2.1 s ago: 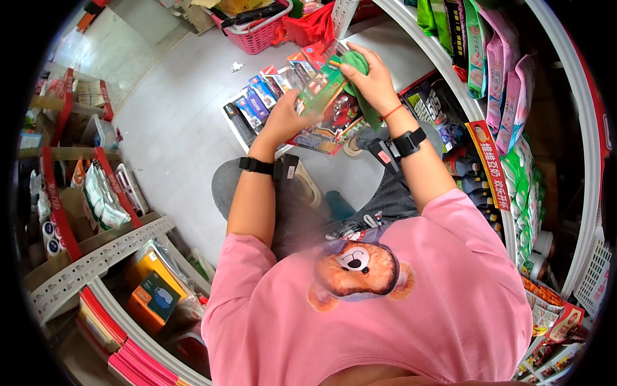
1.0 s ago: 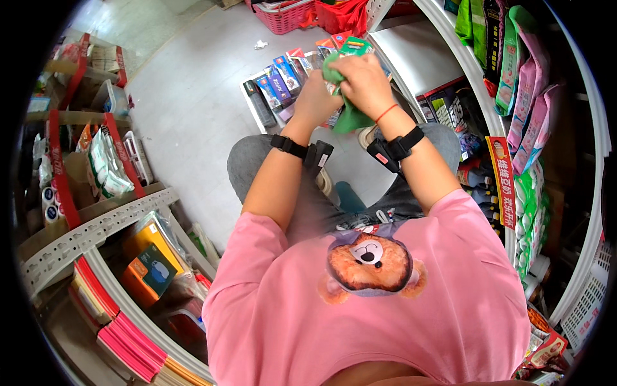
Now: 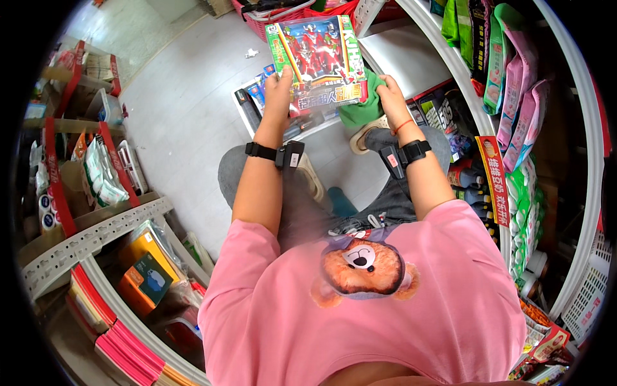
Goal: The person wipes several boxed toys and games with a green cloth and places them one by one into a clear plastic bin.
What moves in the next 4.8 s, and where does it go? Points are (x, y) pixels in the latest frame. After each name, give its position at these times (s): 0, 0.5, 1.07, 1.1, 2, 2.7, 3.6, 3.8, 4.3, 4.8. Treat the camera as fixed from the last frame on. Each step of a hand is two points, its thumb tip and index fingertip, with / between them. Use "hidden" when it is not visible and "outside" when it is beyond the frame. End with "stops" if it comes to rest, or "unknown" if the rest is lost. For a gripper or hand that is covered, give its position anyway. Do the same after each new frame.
green cloth: (362, 108) (345, 115) (373, 114) (374, 113) (352, 97) (328, 95) (311, 118) (307, 117) (308, 109) (372, 100)
green action figure box: (316, 63) (314, 60) (312, 68) (315, 68) (335, 57) (315, 56) (301, 62) stops
red action figure box: (288, 73) (288, 73) (288, 73) (288, 73) (288, 73) (288, 73) (286, 73) (287, 73) (292, 59) (331, 58)
left hand: (287, 66)/(296, 71) (297, 72)/(297, 71) (305, 77)/(290, 70) (308, 80)/(293, 71) (316, 121)/(305, 113) (324, 118)/(315, 105) (305, 113)/(294, 105) (306, 114)/(295, 106) (308, 112)/(298, 101) (302, 79)/(272, 59)
right hand: (378, 85)/(374, 81) (365, 92)/(357, 98) (376, 85)/(368, 89) (378, 84)/(373, 87) (359, 70)/(365, 69) (322, 74)/(342, 70) (296, 104)/(311, 90) (293, 106)/(307, 90) (296, 89)/(312, 75) (381, 63)/(379, 56)

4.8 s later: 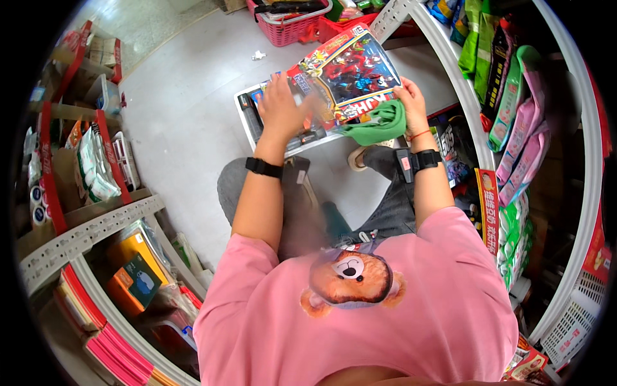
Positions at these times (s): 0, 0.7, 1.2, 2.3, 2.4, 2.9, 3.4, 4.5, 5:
green cloth: (380, 124) (378, 117) (401, 91) (354, 112) (363, 113) (383, 146) (327, 151) (340, 131) (332, 113)
red action figure box: (347, 79) (336, 128) (346, 102) (308, 76) (308, 72) (331, 87) (305, 68) (320, 89) (312, 74)
left hand: (312, 96)/(284, 70) (333, 131)/(317, 108) (321, 95)/(315, 93) (279, 81)/(290, 90) (276, 81)/(288, 87) (290, 82)/(312, 86) (294, 85)/(287, 80) (279, 94)/(244, 86) (281, 98)/(247, 86)
right hand: (395, 88)/(393, 79) (374, 84)/(380, 73) (391, 88)/(404, 79) (331, 140)/(311, 135) (349, 134)/(332, 124) (387, 102)/(385, 89) (344, 123)/(338, 112) (342, 101)/(350, 98) (335, 88)/(346, 94)

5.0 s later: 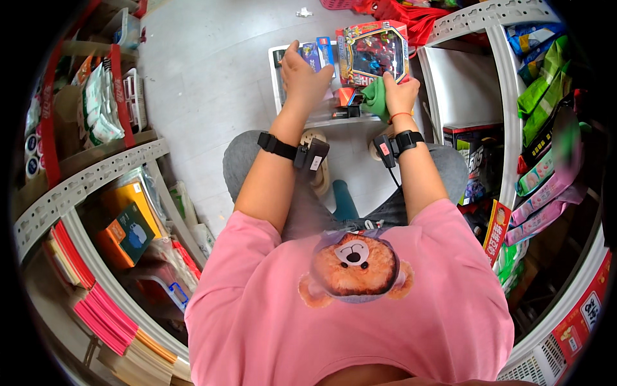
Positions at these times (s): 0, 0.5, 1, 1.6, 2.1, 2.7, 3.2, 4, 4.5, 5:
green cloth: (375, 98) (352, 104) (372, 123) (390, 110) (405, 107) (391, 129) (376, 153) (331, 118) (413, 116) (421, 138)
red action figure box: (372, 55) (355, 54) stops
purple toy box: (310, 56) (310, 56) (310, 56) (310, 56) (302, 61) (389, 123) (357, 143) (326, 90) (381, 129) (405, 159)
left hand: (327, 68)/(291, 45) (326, 71)/(295, 47) (373, 78)/(354, 47) (309, 86)/(302, 74) (308, 80)/(300, 78) (359, 149)/(365, 126) (353, 138)/(351, 118) (305, 91)/(319, 93) (363, 107)/(370, 104) (391, 167)/(383, 147)
right hand: (386, 74)/(396, 83) (352, 80)/(376, 74) (383, 96)/(390, 94) (401, 98)/(407, 91) (417, 101)/(421, 95) (373, 114)/(355, 107) (383, 132)/(386, 118) (340, 136)/(332, 118) (420, 115)/(417, 92) (441, 129)/(427, 111)

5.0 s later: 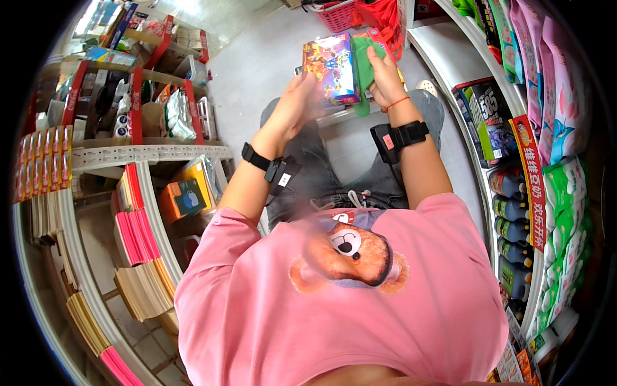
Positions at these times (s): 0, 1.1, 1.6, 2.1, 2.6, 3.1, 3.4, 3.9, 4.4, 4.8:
green cloth: (364, 66) (357, 79) (361, 79) (367, 85) (357, 85) (351, 92) (348, 96) (352, 63) (350, 74) (358, 79)
purple toy box: (331, 70) (307, 64) (312, 68) (309, 59) stops
left hand: (313, 74)/(320, 73) (316, 74)/(319, 80) (318, 82)/(312, 77) (340, 77)/(327, 77) (331, 72)/(316, 74) (332, 79)/(321, 73) (317, 71)/(322, 75) (340, 84)/(325, 76) (315, 78)/(317, 77) (329, 73)/(334, 71)
right hand: (368, 48)/(359, 46) (352, 77)/(357, 71) (357, 77)/(363, 67) (364, 83)/(369, 71) (355, 81)/(360, 67) (329, 65)/(336, 63) (344, 64)/(347, 65) (351, 66)/(350, 51) (353, 72)/(343, 64) (345, 72)/(356, 64)

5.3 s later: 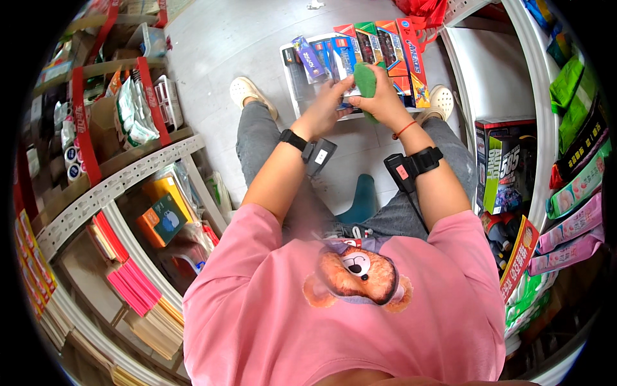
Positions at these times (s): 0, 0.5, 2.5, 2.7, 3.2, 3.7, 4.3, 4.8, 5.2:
green cloth: (365, 85) (370, 94) (373, 101) (367, 100) (384, 105) (341, 90) (340, 103) (355, 100) (340, 109)
blue building block box: (342, 62) (332, 51) stops
dark gray and orange box: (294, 73) (294, 73) (294, 73) (294, 73) (294, 69) (268, 88) (305, 103) (297, 87) (263, 74)
left hand: (348, 78)/(352, 80) (336, 59)/(342, 60) (323, 76)/(315, 66) (306, 88)/(294, 83) (306, 89)/(294, 93) (257, 99)/(245, 102) (300, 122)/(285, 119) (279, 109)/(275, 109) (266, 95)/(256, 97)
right hand: (350, 99)/(364, 66) (360, 95)/(368, 73) (367, 101)/(373, 82) (361, 99)/(368, 81) (378, 107)/(383, 89) (339, 80)/(349, 59) (352, 80)/(345, 62) (360, 81)/(359, 66) (347, 104)/(340, 91)

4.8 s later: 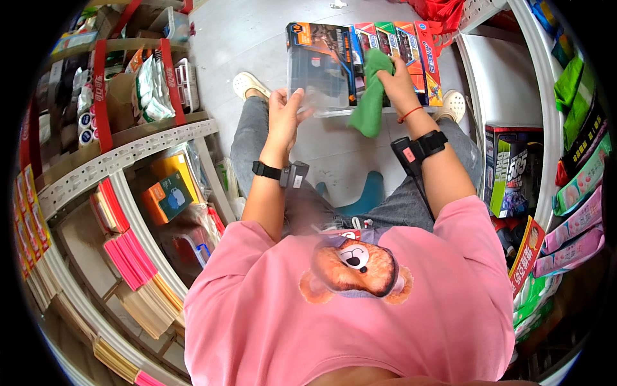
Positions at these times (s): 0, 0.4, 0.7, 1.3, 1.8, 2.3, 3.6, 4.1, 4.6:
green cloth: (372, 92) (357, 98) (374, 92) (377, 100) (396, 99) (390, 105) (386, 133) (380, 123) (373, 116)
dark gray and orange box: (321, 66) (288, 55) (302, 66) (314, 55) (317, 62) stops
left hand: (299, 90)/(295, 91) (287, 79)/(277, 81) (305, 86)/(291, 87) (319, 78)/(303, 78) (342, 116)/(340, 102) (329, 111)/(333, 99) (308, 110)/(305, 97) (314, 109)/(314, 94) (330, 111)/(328, 98)
right hand: (378, 73)/(378, 60) (364, 93)/(358, 81) (376, 93)/(374, 81) (383, 102)/(380, 90) (402, 101)/(403, 84) (394, 100)/(394, 87) (386, 115)/(378, 101) (389, 121)/(383, 110) (388, 120)/(381, 109)

